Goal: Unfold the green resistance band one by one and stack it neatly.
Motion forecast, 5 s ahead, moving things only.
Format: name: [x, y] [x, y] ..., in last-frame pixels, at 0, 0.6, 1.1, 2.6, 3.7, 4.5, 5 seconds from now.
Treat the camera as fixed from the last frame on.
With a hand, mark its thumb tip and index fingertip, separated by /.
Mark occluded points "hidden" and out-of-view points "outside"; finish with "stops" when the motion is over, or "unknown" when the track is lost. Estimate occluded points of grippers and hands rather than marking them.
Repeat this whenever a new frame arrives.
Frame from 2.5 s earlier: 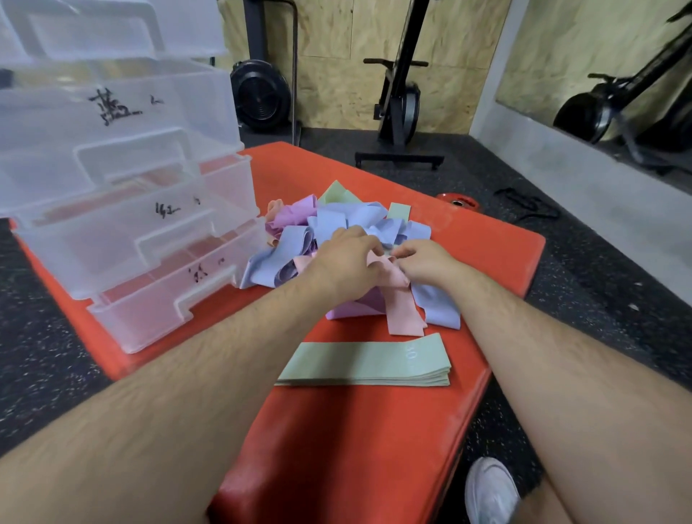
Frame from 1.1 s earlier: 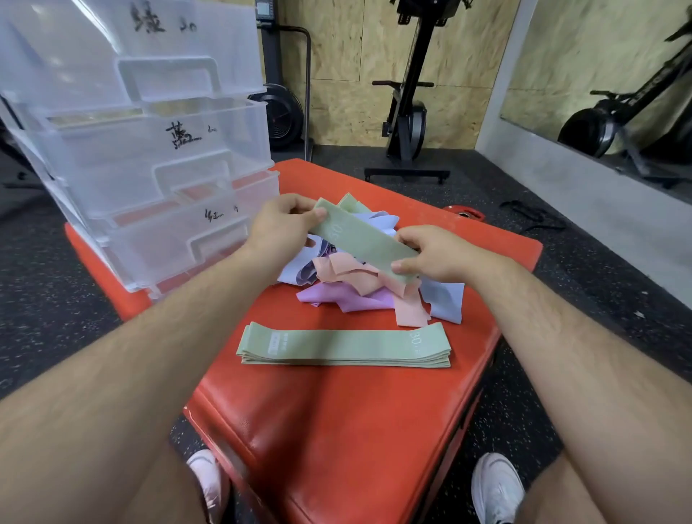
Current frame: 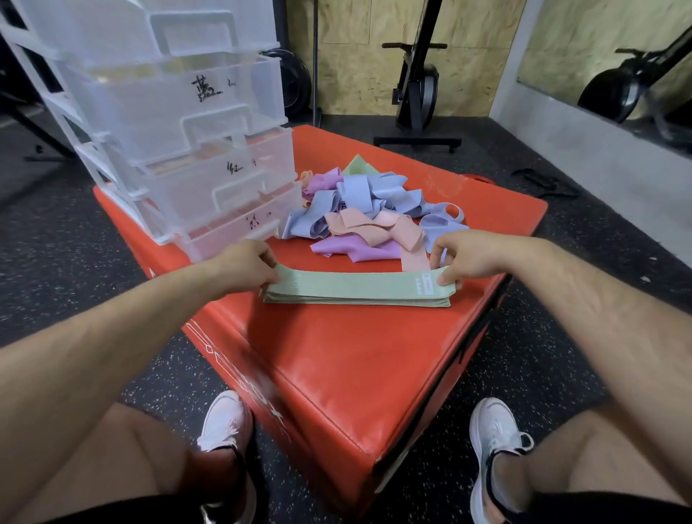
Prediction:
green resistance band: [359, 166] [359, 166] [359, 166] [400, 176] [378, 216] [333, 206] [355, 242]
left hand: [273, 279]/[273, 270] [287, 244]/[289, 252] [355, 170]/[357, 170] [377, 134]/[375, 104] [353, 154]/[355, 150] [284, 157]/[292, 139] [263, 222]/[266, 213]
right hand: [442, 283]/[437, 270] [418, 241]/[414, 245] [393, 167]/[380, 168] [409, 157]/[406, 164] [375, 170]/[380, 168] [337, 214]/[349, 215] [436, 249]/[432, 241]

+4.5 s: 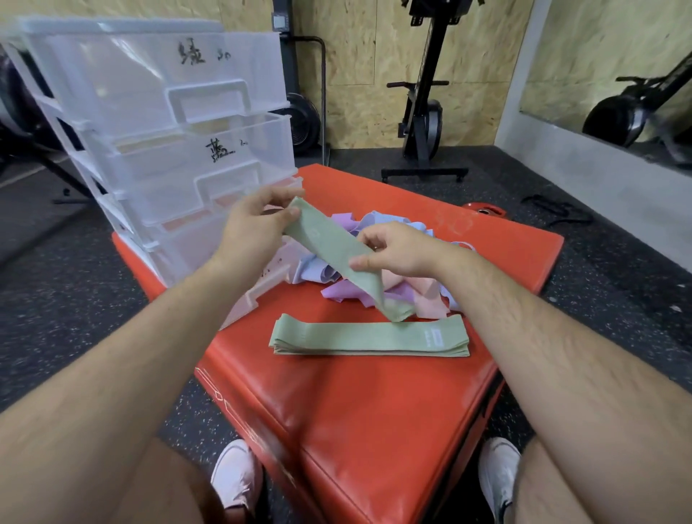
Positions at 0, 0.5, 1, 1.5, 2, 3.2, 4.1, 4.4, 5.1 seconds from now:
green resistance band: [344, 254] [367, 289] [367, 332] [379, 334] [379, 333] [379, 333] [379, 333] [379, 333] hidden
bunch of pink, purple and blue bands: [378, 276] [378, 276] [378, 276] [378, 276] [378, 276] [431, 216] [412, 237] [411, 249] [393, 253]
left hand: [295, 211]/[302, 194] [274, 273]/[277, 264] [283, 324]/[288, 317] [329, 358]/[335, 325] [354, 299]/[351, 285] [365, 276]/[371, 252] [395, 227]/[405, 215] [383, 247]/[383, 241] [424, 329]/[426, 319]
right hand: [348, 264]/[360, 263] [451, 297]/[447, 288] [452, 326]/[443, 320] [436, 358]/[423, 325] [411, 305]/[411, 291] [453, 185]/[456, 175] [447, 224]/[432, 202] [449, 247]/[440, 231] [458, 304]/[463, 304]

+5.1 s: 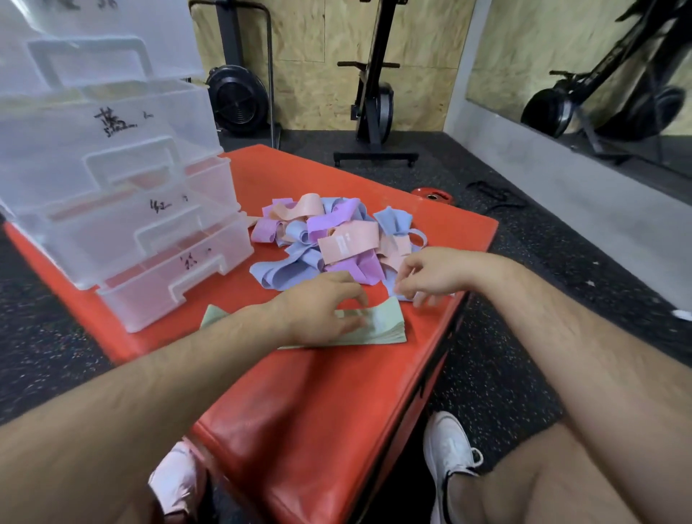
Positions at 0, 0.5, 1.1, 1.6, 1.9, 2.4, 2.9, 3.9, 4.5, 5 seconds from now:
stack of green resistance bands: [333, 333] [335, 329] [346, 327] [320, 331] [310, 331] [288, 334] [281, 327] [262, 305] [169, 313] [177, 312]
left hand: [361, 317]/[364, 307] [350, 337]/[354, 320] [339, 336]/[342, 321] [262, 357]/[260, 324] [255, 350]/[252, 326] [257, 349]/[240, 297] [253, 326]/[247, 310] [260, 306]/[263, 305] [166, 309]/[155, 302] [166, 317]/[160, 319]
right hand: [395, 289]/[401, 290] [387, 327]/[392, 317] [407, 304]/[404, 298] [387, 293]/[386, 288] [329, 296]/[329, 290] [233, 317]/[254, 306] [316, 288]/[320, 291] [291, 279]/[296, 269] [214, 288]/[201, 283] [211, 299]/[198, 290]

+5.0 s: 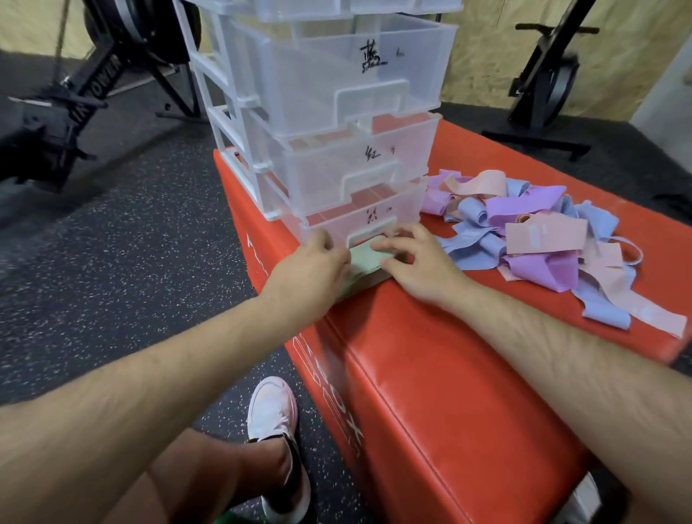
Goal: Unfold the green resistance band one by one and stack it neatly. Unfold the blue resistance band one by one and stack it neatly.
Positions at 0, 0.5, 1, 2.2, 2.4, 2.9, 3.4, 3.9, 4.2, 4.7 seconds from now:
blue resistance band: [470, 248] [470, 248] [470, 248] [518, 229] [541, 220] [523, 233] [509, 309] [501, 330] [509, 332] [509, 332]
left hand: [347, 267]/[339, 267] [361, 285]/[365, 266] [452, 252]/[451, 241] [527, 219]/[529, 208] [539, 179]/[529, 179] [499, 192]/[487, 194] [413, 263]/[412, 258] [402, 301]/[405, 300] [412, 295]/[410, 301] [536, 287]/[535, 283]
right hand: [382, 261]/[372, 248] [392, 280]/[367, 258] [488, 259]/[469, 232] [548, 176]/[545, 199] [547, 189]/[545, 175] [514, 228]/[516, 221] [608, 336]/[598, 318] [601, 354]/[595, 352] [601, 335]/[594, 336] [612, 314]/[595, 310]

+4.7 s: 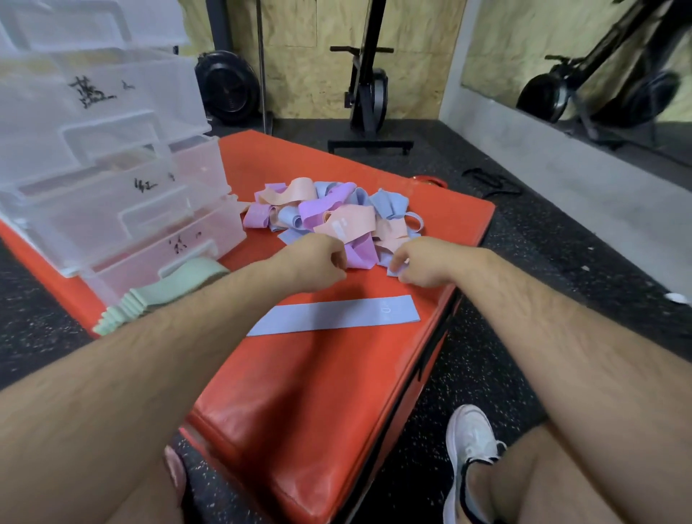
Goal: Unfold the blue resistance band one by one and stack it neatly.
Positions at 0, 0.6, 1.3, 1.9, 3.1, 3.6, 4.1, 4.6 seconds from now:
blue resistance band: [389, 260] [385, 198] [376, 189] [347, 210] [308, 219] [285, 230] [319, 269] [325, 314]
pink resistance band: [391, 231] [407, 232] [402, 197] [373, 197] [317, 209] stops
left hand: [339, 270]/[340, 267] [367, 200]/[363, 190] [374, 190]/[353, 153] [332, 148]/[348, 137] [281, 176]/[280, 165] [228, 187]/[235, 176] [218, 252]/[214, 242] [228, 315]/[236, 308]
right hand: [401, 274]/[394, 275] [398, 167]/[387, 159] [405, 139]/[396, 127] [374, 179]/[372, 173] [310, 179]/[300, 155] [303, 248]/[318, 242] [404, 268]/[400, 268] [403, 300]/[396, 296]

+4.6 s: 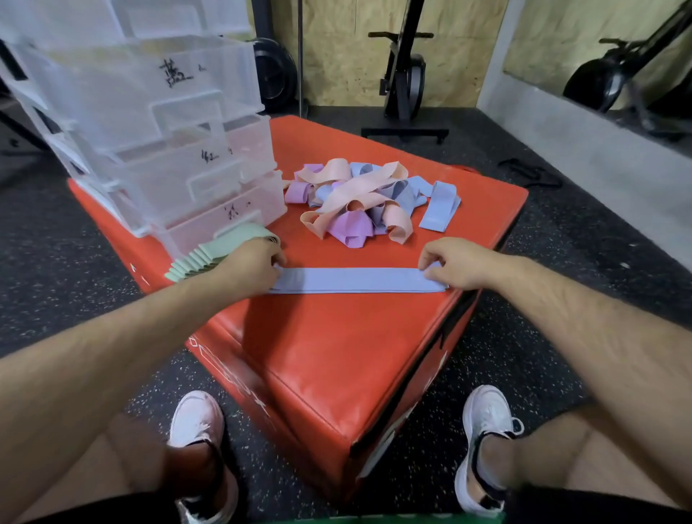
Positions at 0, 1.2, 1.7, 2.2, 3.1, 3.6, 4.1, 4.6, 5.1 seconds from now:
blue resistance band: [357, 279] [380, 276] [380, 276] [380, 276] [380, 276] [380, 276] hidden hidden hidden
blue resistance band: [440, 206] [440, 206] [439, 195] [415, 207] [384, 216] [357, 270] [359, 279] [364, 278] [364, 277]
left hand: [271, 274]/[278, 269] [412, 244]/[416, 230] [425, 217]/[425, 215] [396, 189]/[408, 185] [305, 194]/[316, 183] [261, 260]/[276, 248] [268, 270]/[276, 262] [314, 290]/[318, 277] [364, 225]/[370, 215]
right hand: [429, 272]/[423, 269] [428, 247]/[423, 238] [441, 228]/[438, 225] [435, 202]/[417, 192] [446, 234]/[447, 230] [441, 262]/[435, 255] [435, 272]/[430, 266] [417, 294]/[404, 274] [418, 209]/[408, 200]

